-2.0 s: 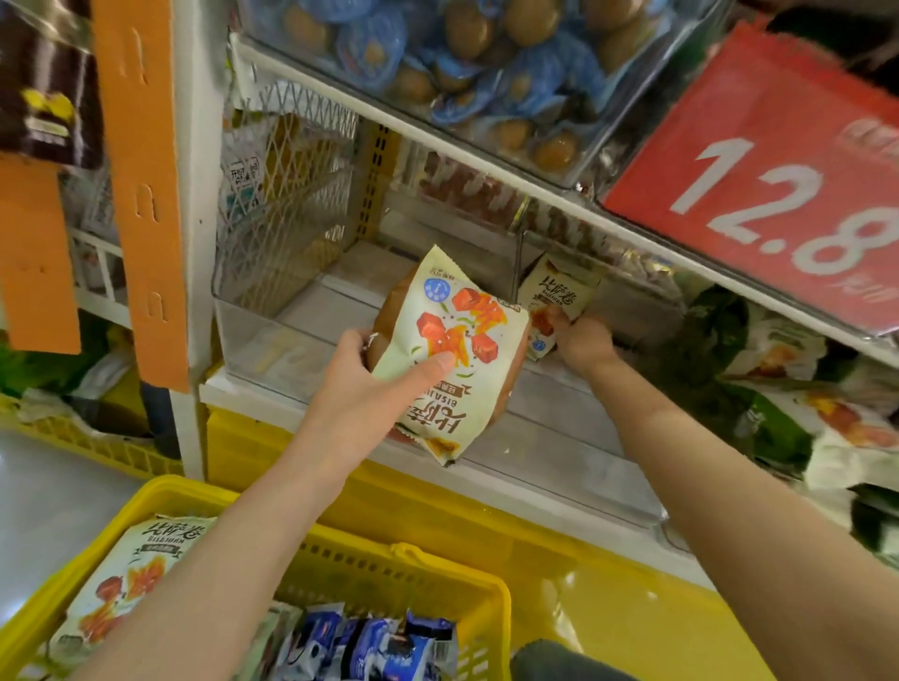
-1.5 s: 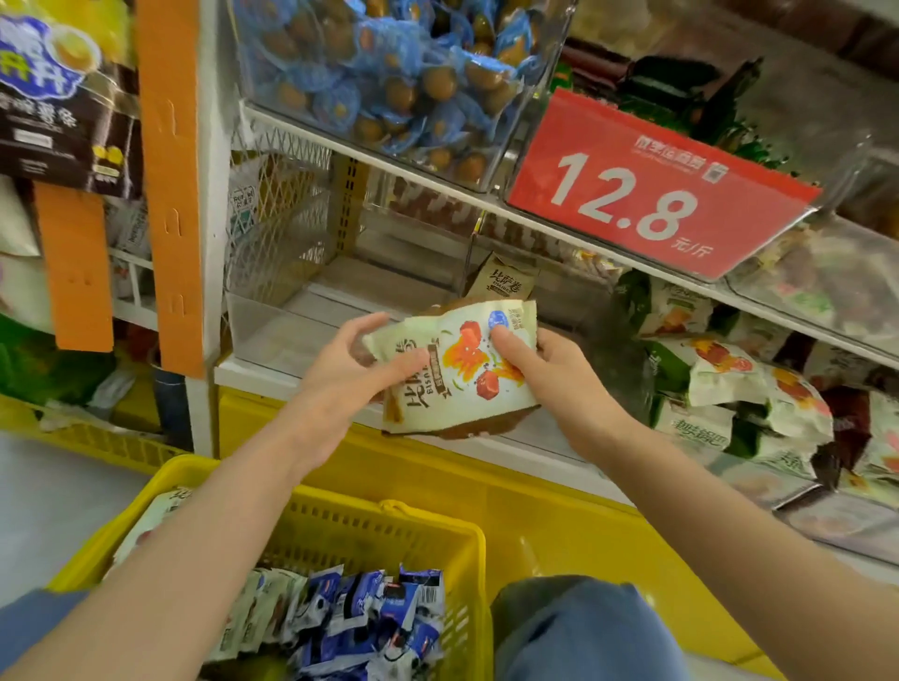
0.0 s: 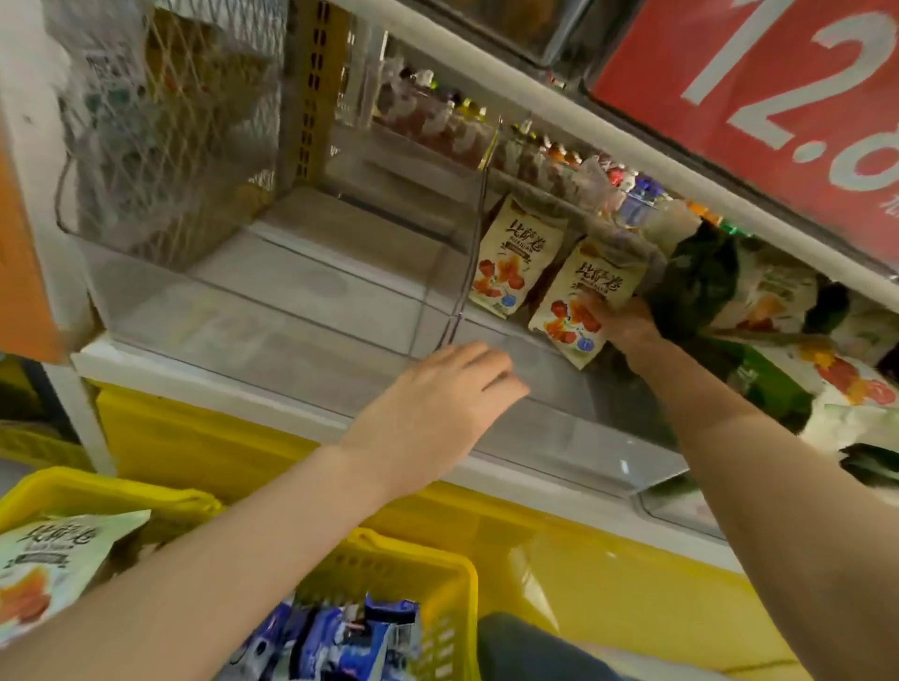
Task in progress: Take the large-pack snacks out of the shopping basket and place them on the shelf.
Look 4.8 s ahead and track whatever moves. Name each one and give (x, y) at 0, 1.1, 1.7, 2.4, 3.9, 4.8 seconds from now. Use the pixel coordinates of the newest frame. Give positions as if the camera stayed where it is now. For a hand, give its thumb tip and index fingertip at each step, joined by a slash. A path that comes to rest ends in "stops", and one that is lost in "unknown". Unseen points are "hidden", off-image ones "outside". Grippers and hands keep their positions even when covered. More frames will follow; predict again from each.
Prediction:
cream and brown pizza roll bag: (587, 299) (576, 300) (600, 282) stops
cream and brown pizza roll bag: (49, 569) (49, 569) (49, 569) (49, 569) (2, 633) (567, 295)
cream and brown pizza roll bag: outside outside outside outside outside (311, 398)
left hand: (480, 407)/(519, 388) (423, 372)/(421, 359) outside outside outside (331, 372)/(261, 324)
right hand: (578, 291)/(596, 291) (549, 306)/(575, 277) (269, 630)/(271, 577) outside outside/(15, 651) (573, 294)/(584, 294)

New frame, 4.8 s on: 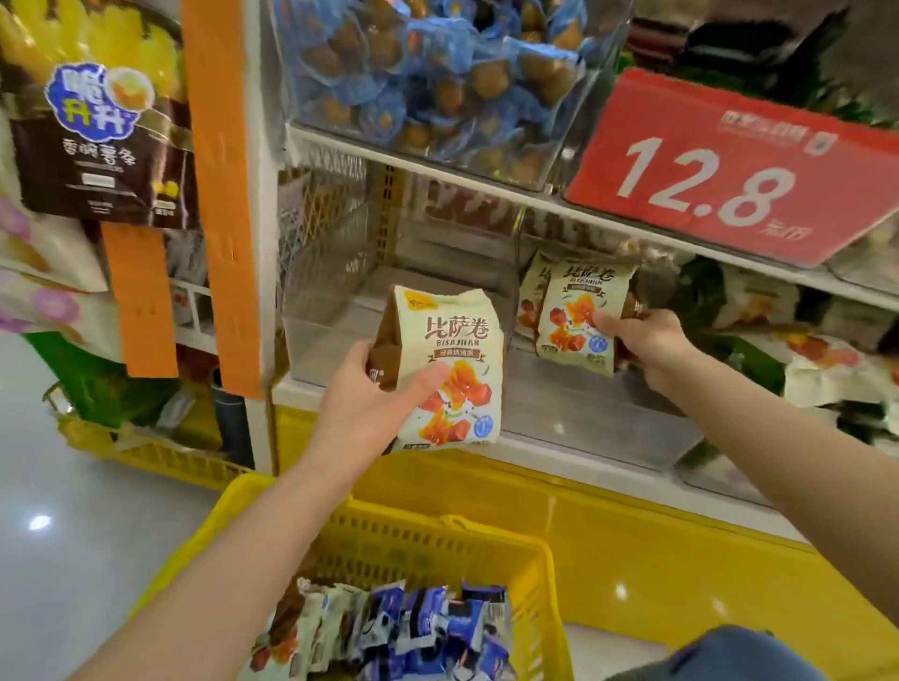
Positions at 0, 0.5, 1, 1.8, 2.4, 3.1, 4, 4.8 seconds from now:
cream and brown pizza roll bag: (584, 315) (554, 311) (546, 313) stops
cream and brown pizza roll bag: (442, 368) (469, 334) (491, 361) (667, 348) (614, 343) (625, 337) stops
cream and brown pizza roll bag: hidden hidden hidden (269, 556) (269, 556) (269, 556) (260, 579) (224, 575)
left hand: (448, 358)/(410, 342) (470, 330)/(444, 322) (494, 361)/(468, 340) (585, 370)/(575, 363) (571, 386)/(556, 396) (559, 405)/(559, 370) (144, 619)/(132, 652) (197, 563)/(235, 554)
right hand: (587, 313)/(599, 313) (548, 320)/(573, 315) (564, 289)/(569, 269) (655, 339)/(684, 294) (620, 325)/(625, 283) (588, 439)/(589, 392) (277, 576)/(309, 579) (194, 669)/(179, 652)

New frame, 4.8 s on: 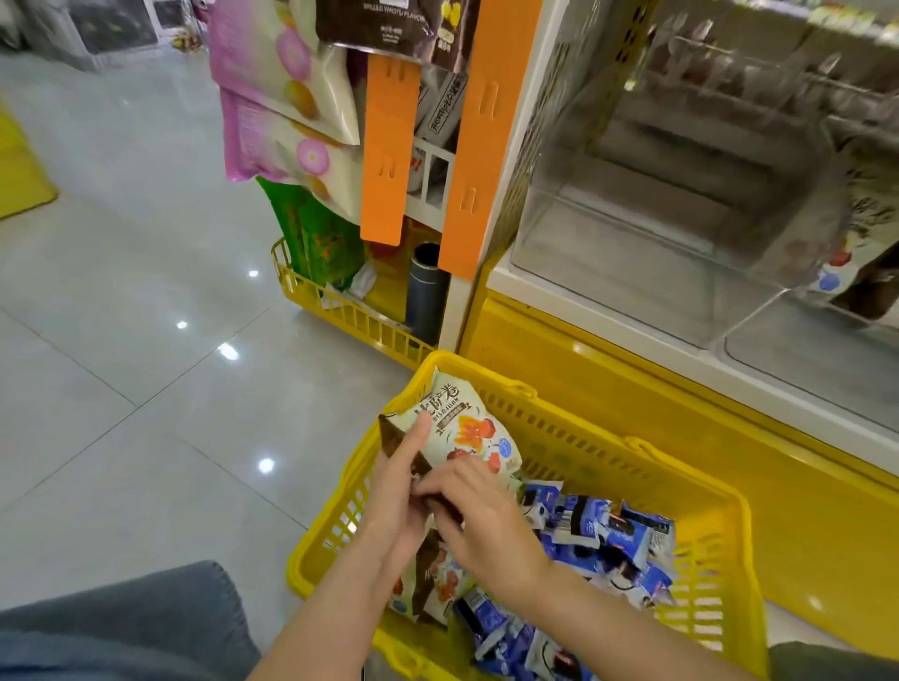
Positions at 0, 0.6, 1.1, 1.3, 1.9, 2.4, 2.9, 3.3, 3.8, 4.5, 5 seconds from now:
cream and brown pizza roll bag: (457, 435) (455, 430) (397, 405) (404, 406) (456, 396) (704, 306) (777, 258) (791, 247) (845, 289) outside outside
cream and brown pizza roll bag: (451, 504) (451, 504) (440, 501) (431, 513) (557, 444) outside (863, 250) (838, 272) outside stops
left hand: (437, 419)/(449, 419) (465, 445)/(439, 420) (411, 412)/(380, 404) (418, 413)/(388, 405) (462, 396)/(436, 382) (689, 310)/(657, 281) (771, 262)/(722, 243) (794, 246)/(734, 227) (821, 305)/(785, 262) outside outside/(877, 337)
right hand: (425, 503)/(415, 486) (482, 424)/(486, 420) (454, 476)/(468, 458) (425, 501)/(452, 485) (571, 455)/(588, 441) outside (858, 273)/(857, 263) (843, 264)/(860, 250) outside outside outside

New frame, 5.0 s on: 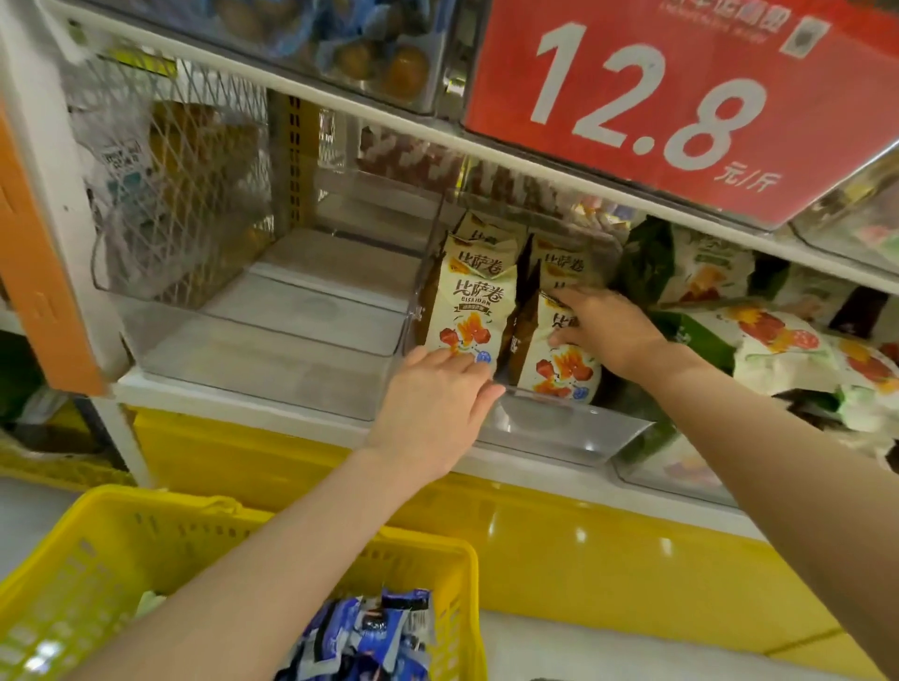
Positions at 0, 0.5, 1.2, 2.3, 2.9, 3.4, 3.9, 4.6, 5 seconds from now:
cream and brown pizza roll bag: outside outside outside outside outside outside outside outside (165, 495)
cream and brown pizza roll bag: (188, 651) (188, 651) (188, 651) (188, 651) (188, 651) (167, 676) (141, 676) (267, 613) (373, 456)
left hand: (503, 381)/(486, 381) (487, 395)/(493, 360) outside/(0, 592) outside outside outside outside (52, 642)/(125, 576) (158, 468)/(216, 391)
right hand: (548, 336)/(545, 288) (537, 394)/(535, 352) (228, 612)/(245, 580) outside/(102, 676) (120, 591)/(143, 564) (165, 660)/(228, 639) (124, 642)/(161, 654) outside/(262, 587) (340, 415)/(352, 407)

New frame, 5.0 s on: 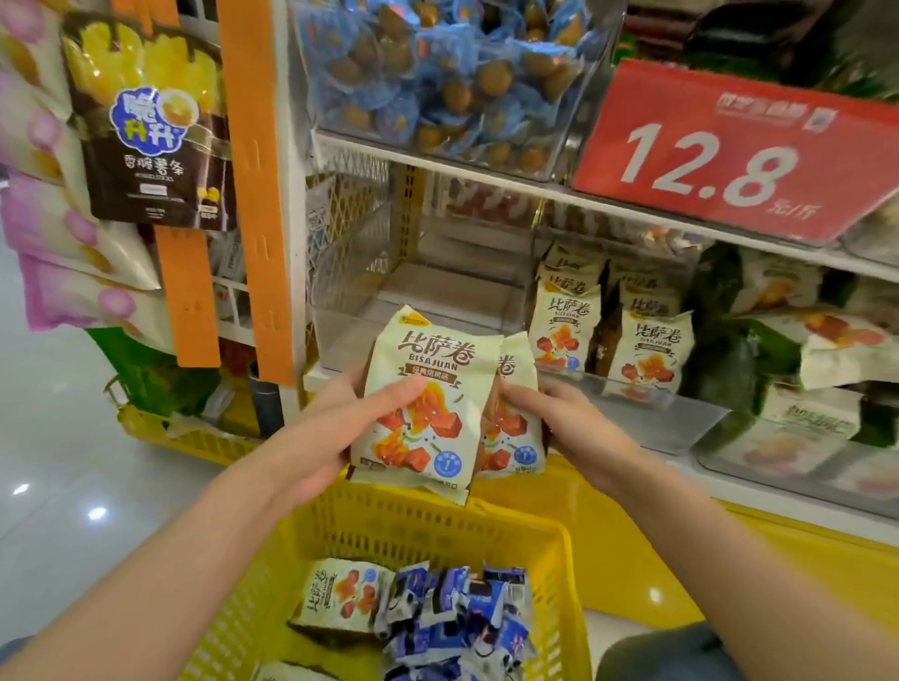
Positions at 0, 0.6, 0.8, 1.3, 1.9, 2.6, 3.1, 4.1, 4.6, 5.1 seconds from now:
cream and brown pizza roll bag: (424, 407) (465, 345) (466, 343) (478, 361) (587, 441) (658, 368) (655, 392) stops
cream and brown pizza roll bag: (513, 414) (577, 339) (576, 348) (573, 358) (563, 351) stops
cream and brown pizza roll bag: (344, 597) (344, 597) (344, 597) (344, 597) (344, 597) (344, 597) (344, 597) (344, 597) (330, 621) (313, 588)
left hand: (424, 390)/(423, 361) (467, 327)/(462, 326) (465, 322)/(461, 318) (481, 341)/(466, 336) (594, 424)/(576, 384) (594, 366)/(580, 376) (591, 365)/(584, 369) (210, 573)/(212, 581) (212, 559)/(214, 572) (207, 565)/(214, 568)
right hand: (493, 382)/(492, 384) (571, 340)/(605, 322) (563, 357)/(588, 308) (559, 355)/(583, 319) (578, 444)/(589, 395) (637, 366)/(639, 310) (653, 372)/(654, 324) (348, 598)/(352, 568) (320, 607)/(345, 579) (297, 585)/(335, 552)

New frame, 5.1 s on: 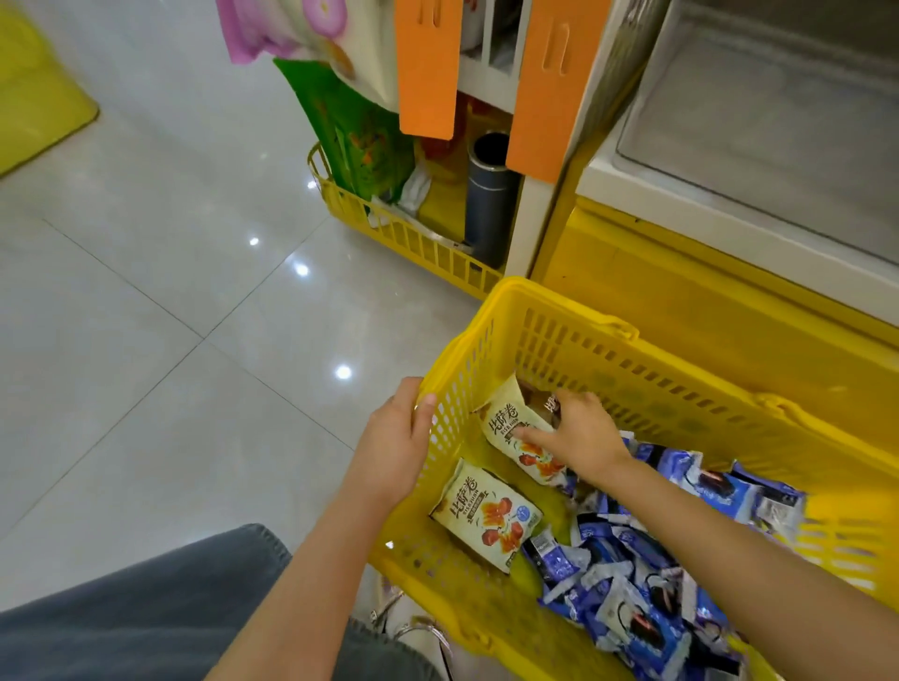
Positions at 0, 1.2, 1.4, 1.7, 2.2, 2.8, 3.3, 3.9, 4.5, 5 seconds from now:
cream and brown pizza roll bag: (523, 428) (475, 358) (477, 364) (483, 380) (571, 388) outside outside outside outside outside
cream and brown pizza roll bag: (486, 514) (494, 521) (499, 514) (566, 487) (760, 451) hidden outside outside outside outside
left hand: (433, 393)/(437, 395) (483, 371)/(447, 349) (488, 377)/(452, 354) (506, 396)/(457, 368) (640, 440)/(550, 360) outside outside outside outside outside
right hand: (510, 424)/(546, 397) (479, 500)/(499, 498) (489, 499)/(509, 490) (567, 461)/(592, 434) (832, 448)/(823, 410) unknown

